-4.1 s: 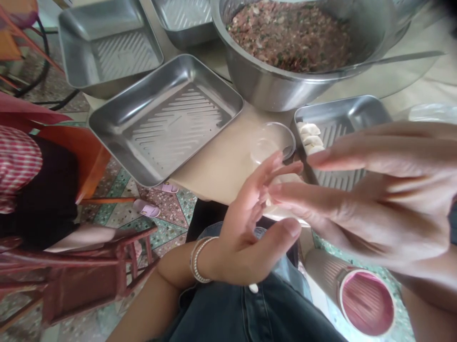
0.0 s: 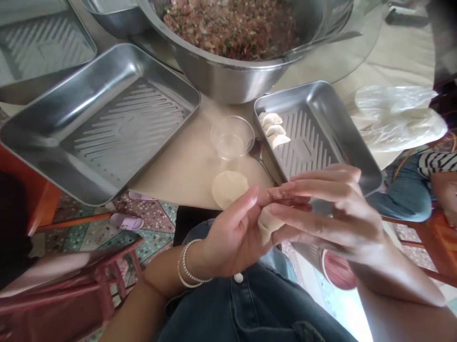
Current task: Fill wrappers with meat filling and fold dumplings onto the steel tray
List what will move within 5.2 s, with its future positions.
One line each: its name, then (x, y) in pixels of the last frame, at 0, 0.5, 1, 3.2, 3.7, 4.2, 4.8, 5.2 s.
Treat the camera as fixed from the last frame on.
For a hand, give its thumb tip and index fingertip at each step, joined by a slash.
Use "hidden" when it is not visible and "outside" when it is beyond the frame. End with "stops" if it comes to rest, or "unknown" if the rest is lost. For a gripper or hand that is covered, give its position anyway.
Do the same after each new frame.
dumpling wrapper with meat filling: (270, 222) (282, 147) (284, 151) stops
round dumpling wrapper: (230, 188) (230, 188) (230, 188) (199, 182) (204, 180) (201, 178) (193, 163) (195, 167)
long metal spoon: (319, 43) (319, 43) (319, 43) (319, 43) outside (282, 20) (308, 1) (306, 26)
left hand: (261, 184)/(314, 200) (183, 185)/(204, 172) (164, 183)/(174, 168) (172, 172)/(197, 156) (175, 167)/(205, 153) (173, 163)/(201, 150) (154, 148)/(185, 131) (163, 154)/(191, 134)
right hand: (289, 225)/(272, 221) (284, 152)/(281, 148) (289, 149)/(287, 143) (303, 45)/(306, 8) outside/(276, 22) outside/(283, 17) outside (338, 7)/(327, 13)

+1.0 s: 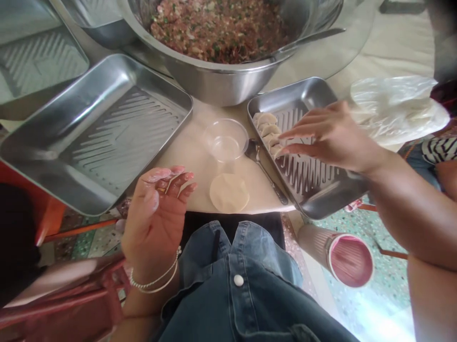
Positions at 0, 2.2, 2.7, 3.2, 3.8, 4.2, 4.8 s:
round dumpling wrapper: (229, 192) (194, 187) (199, 185) (196, 183) (187, 169) (189, 173) (187, 168)
long metal spoon: (303, 41) (303, 41) outside (264, 20) outside (289, 22) (304, 13)
left hand: (158, 191)/(167, 176) (166, 179)/(189, 162) (168, 174)/(198, 158) (166, 170)/(193, 156) (146, 157)/(176, 138) (155, 162)/(181, 141) (152, 160)/(167, 138)
right hand: (284, 149)/(282, 143) (287, 46)/(288, 8) outside/(259, 25) outside/(265, 20) outside (318, 6)/(308, 12) outside

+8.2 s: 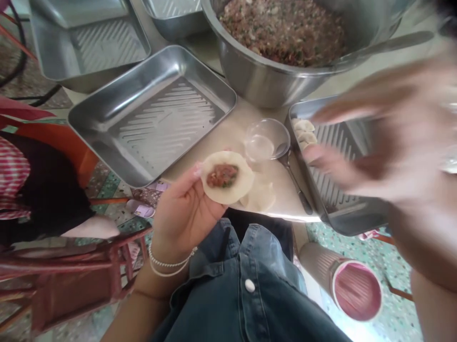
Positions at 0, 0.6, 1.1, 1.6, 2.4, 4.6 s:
round dumpling wrapper: (226, 177) (236, 180) (246, 186) (230, 180) (233, 185) (261, 206)
left hand: (204, 166)/(231, 154) (216, 164)/(243, 150) (224, 169)/(254, 158) (210, 165)/(240, 155) (214, 167)/(243, 161) (233, 180)/(286, 173)
right hand: (288, 164)/(286, 135) (272, 227)/(270, 183) (270, 227)/(268, 188) (263, 197)/(257, 144) unknown

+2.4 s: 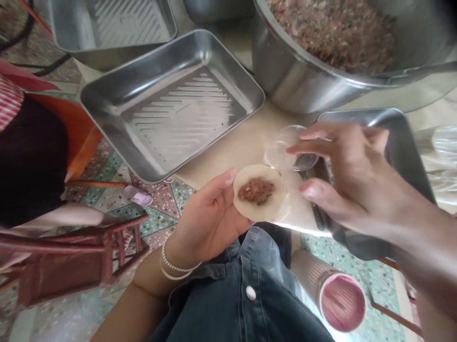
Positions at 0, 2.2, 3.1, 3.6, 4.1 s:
round dumpling wrapper: (258, 193) (299, 226) (288, 195) (282, 208) (277, 188)
left hand: (237, 170)/(275, 169) (272, 193)/(331, 192) (236, 188)/(293, 161) (231, 199)/(305, 198) (280, 219)/(283, 166)

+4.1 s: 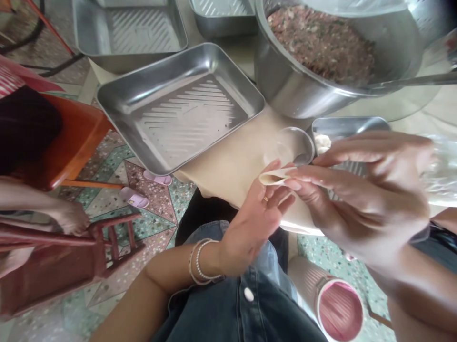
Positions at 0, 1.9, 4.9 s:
round dumpling wrapper: (277, 177) (287, 189) (285, 206)
left hand: (280, 201)/(282, 159) (272, 187)/(285, 182) (278, 206)/(288, 204)

